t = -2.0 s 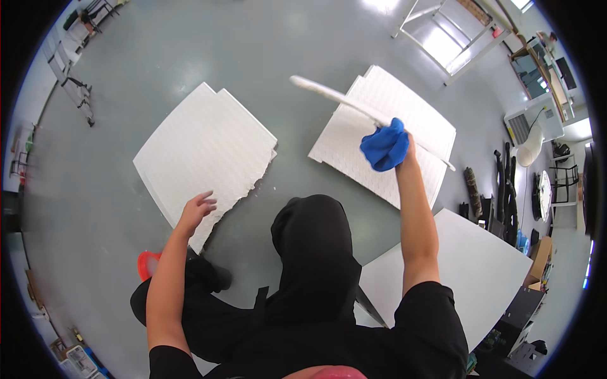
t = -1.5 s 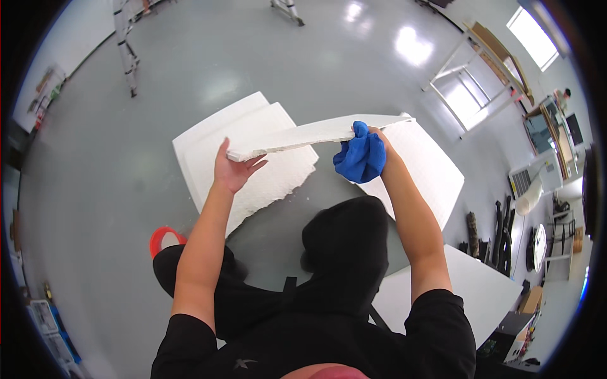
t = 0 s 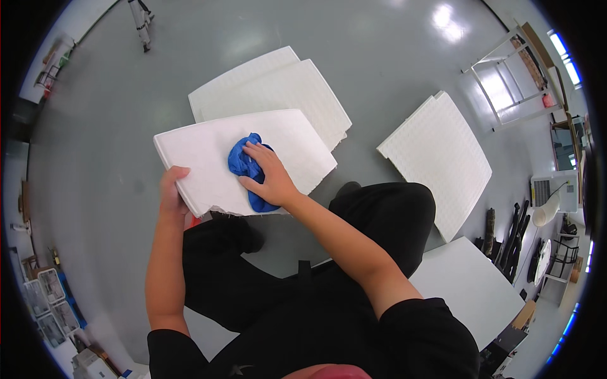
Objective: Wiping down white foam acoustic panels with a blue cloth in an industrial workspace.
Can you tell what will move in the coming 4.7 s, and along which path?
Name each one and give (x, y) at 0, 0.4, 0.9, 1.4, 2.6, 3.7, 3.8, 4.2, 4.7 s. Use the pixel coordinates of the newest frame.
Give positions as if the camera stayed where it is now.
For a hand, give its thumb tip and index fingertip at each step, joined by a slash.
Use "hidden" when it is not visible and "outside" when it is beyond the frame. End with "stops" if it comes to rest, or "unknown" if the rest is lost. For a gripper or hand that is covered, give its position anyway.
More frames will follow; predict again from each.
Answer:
blue cloth: (250, 169) (256, 161) (270, 140) (301, 130) (251, 160) (204, 168) (230, 169) (296, 167) (257, 131)
left hand: (186, 169)/(199, 150) (180, 170)/(192, 154) (172, 173)/(180, 161) (165, 168)/(173, 160) (160, 130)/(184, 126) (159, 132)/(181, 127) (161, 130)/(183, 124) (164, 133)/(185, 129) (171, 161)/(175, 150)
right hand: (245, 176)/(249, 148) (255, 162)/(258, 143) (265, 139)/(269, 124) (300, 121)/(304, 115) (249, 159)/(250, 141) (209, 178)/(203, 155) (233, 173)/(228, 151) (291, 162)/(296, 149) (255, 126)/(256, 113)

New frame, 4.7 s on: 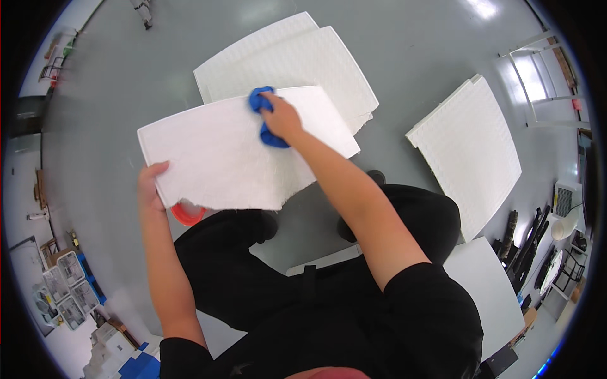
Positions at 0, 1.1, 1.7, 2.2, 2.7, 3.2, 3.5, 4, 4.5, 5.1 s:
blue cloth: (267, 116) (262, 147) (252, 171) (199, 125) (348, 156) (326, 192) (321, 188) (324, 184) (331, 159) (339, 119)
narrow white foam panel with torn edge: (247, 149) (251, 139) (254, 129) (256, 141) (255, 141) (252, 135) (258, 129) (256, 130) (262, 111) (283, 89)
left hand: (166, 164)/(172, 147) (140, 145)/(169, 132) (139, 144)/(172, 131) (150, 140)/(176, 127) (169, 147)/(181, 139) (171, 148)/(181, 138) (172, 148)/(182, 135) (175, 153)/(176, 133) (180, 146)/(181, 123) (207, 111)/(210, 100)
right hand: (264, 110)/(265, 94) (255, 152)/(257, 134) (247, 175)/(244, 153) (192, 120)/(191, 100) (354, 144)/(361, 137) (337, 178)/(338, 171) (325, 172)/(318, 178) (329, 160)/(324, 171) (337, 137)/(335, 147) (341, 101)/(340, 106)

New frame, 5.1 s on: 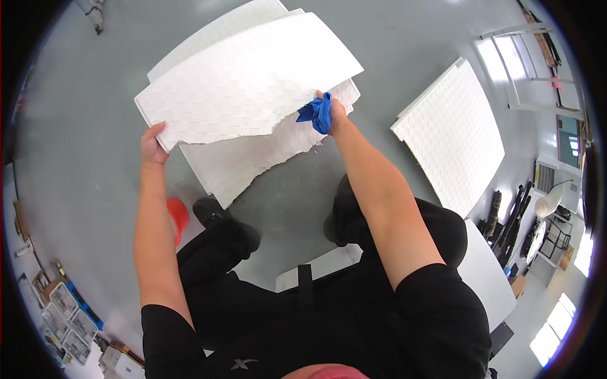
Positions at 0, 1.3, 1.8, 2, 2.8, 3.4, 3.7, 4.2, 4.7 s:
blue cloth: (317, 113) (450, 144) (404, 195) (408, 178) (443, 170) (537, 166) (540, 210) (400, 228) (308, 262)
narrow white foam panel with torn edge: (249, 81) (287, 80) stops
large white foam panel with notched corner: (453, 135) (453, 135) (453, 135) (453, 135) (467, 141) (516, 149) (514, 140) (252, 158) (191, 220)
left hand: (163, 123)/(165, 108) (173, 125)/(172, 122) (205, 141)/(202, 129) (231, 148)/(228, 135) (243, 170)/(242, 151) (274, 164)/(272, 143) (345, 101)/(368, 104) (134, 248)/(141, 188) (98, 281)/(97, 226)
right hand: (318, 92)/(317, 97) (455, 131)/(444, 123) (417, 184)/(410, 189) (419, 175)/(416, 174) (455, 168)/(451, 159) (555, 182)/(537, 141) (564, 221)/(544, 164) (407, 217)/(389, 210) (293, 266)/(286, 268)

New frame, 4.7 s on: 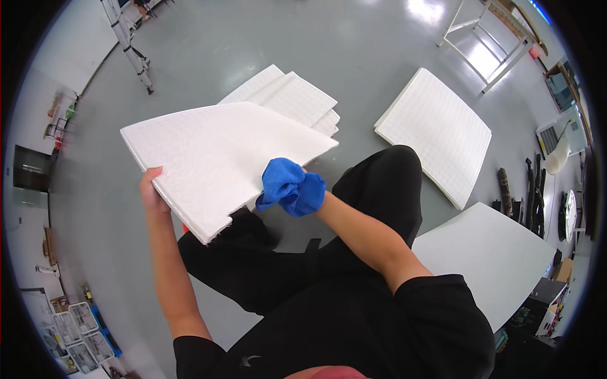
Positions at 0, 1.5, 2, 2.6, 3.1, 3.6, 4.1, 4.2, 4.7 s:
blue cloth: (291, 188) (278, 154) (205, 119) (255, 111) (244, 108) (212, 110) (284, 139) (296, 152) (205, 145)
large white foam panel with notched corner: (223, 159) (221, 152) (216, 147) (210, 141) (212, 141) (211, 140) (221, 145) (220, 147) (227, 153)
left hand: (159, 171)/(169, 154) (177, 172)/(185, 163) (176, 173)/(179, 163) (172, 178)/(172, 172) (172, 184)/(172, 176) (176, 175)/(178, 166) (174, 174)/(178, 162) (174, 174)/(178, 162) (161, 167)/(177, 160)
right hand: (282, 194)/(275, 187) (270, 154)/(275, 149) (208, 122)/(205, 111) (250, 105)/(254, 98) (241, 107)/(243, 100) (209, 107)/(210, 101) (275, 139)/(277, 133) (291, 148)/(295, 144) (203, 152)/(201, 139)

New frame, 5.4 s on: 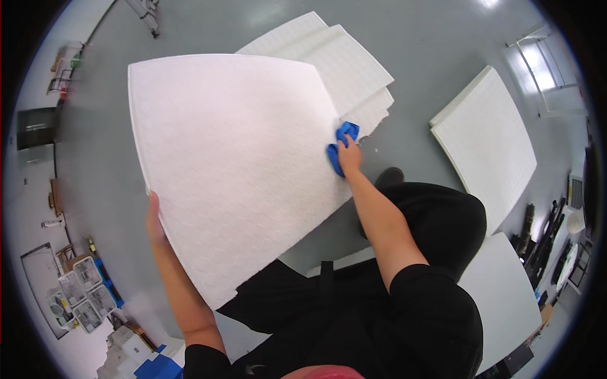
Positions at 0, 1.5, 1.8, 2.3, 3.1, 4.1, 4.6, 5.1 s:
blue cloth: (341, 146) (149, 135) (152, 105) (240, 71) (351, 181) (355, 163) (350, 146) (263, 155)
large white foam panel with notched corner: (237, 161) (233, 175) (222, 179) (216, 164) (234, 176) (242, 151) (237, 150) (242, 150)
left hand: (150, 192)/(167, 177) (163, 183)/(178, 156) (181, 205)/(176, 159) (181, 215)/(173, 173) (178, 201)/(171, 155) (167, 169)/(168, 133) (162, 163)/(166, 131) (143, 169)/(159, 144)
right hand: (337, 141)/(343, 135) (145, 140)/(138, 121) (144, 111)/(139, 93) (238, 63)/(242, 52) (358, 174)/(362, 173) (358, 156)/(353, 159) (355, 138)/(359, 130) (272, 164)/(267, 142)

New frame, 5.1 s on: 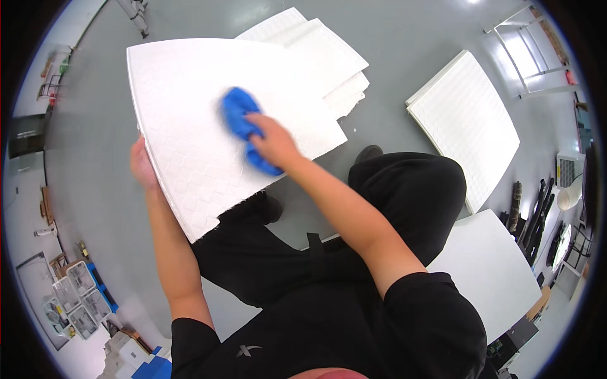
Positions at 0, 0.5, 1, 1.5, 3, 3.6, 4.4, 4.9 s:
blue cloth: (249, 128) (300, 121) (313, 121) (241, 134) (320, 121) (322, 118) (298, 118) (333, 127)
large white foam panel with notched corner: (230, 121) (230, 119) (228, 118) (215, 122) (219, 117) (221, 114) (224, 118) (224, 122)
left hand: (139, 137)/(155, 118) (137, 139)/(155, 121) (137, 140)/(154, 121) (135, 124)/(156, 103) (129, 131)/(161, 111) (130, 130)/(162, 110) (129, 132)/(160, 113) (136, 140)/(155, 123)
right hand: (257, 136)/(252, 117) (295, 129)/(298, 118) (312, 120)/(317, 112) (248, 146)/(243, 126) (324, 107)/(324, 104) (328, 105)/(321, 102) (288, 118)/(294, 104) (330, 124)/(332, 119)

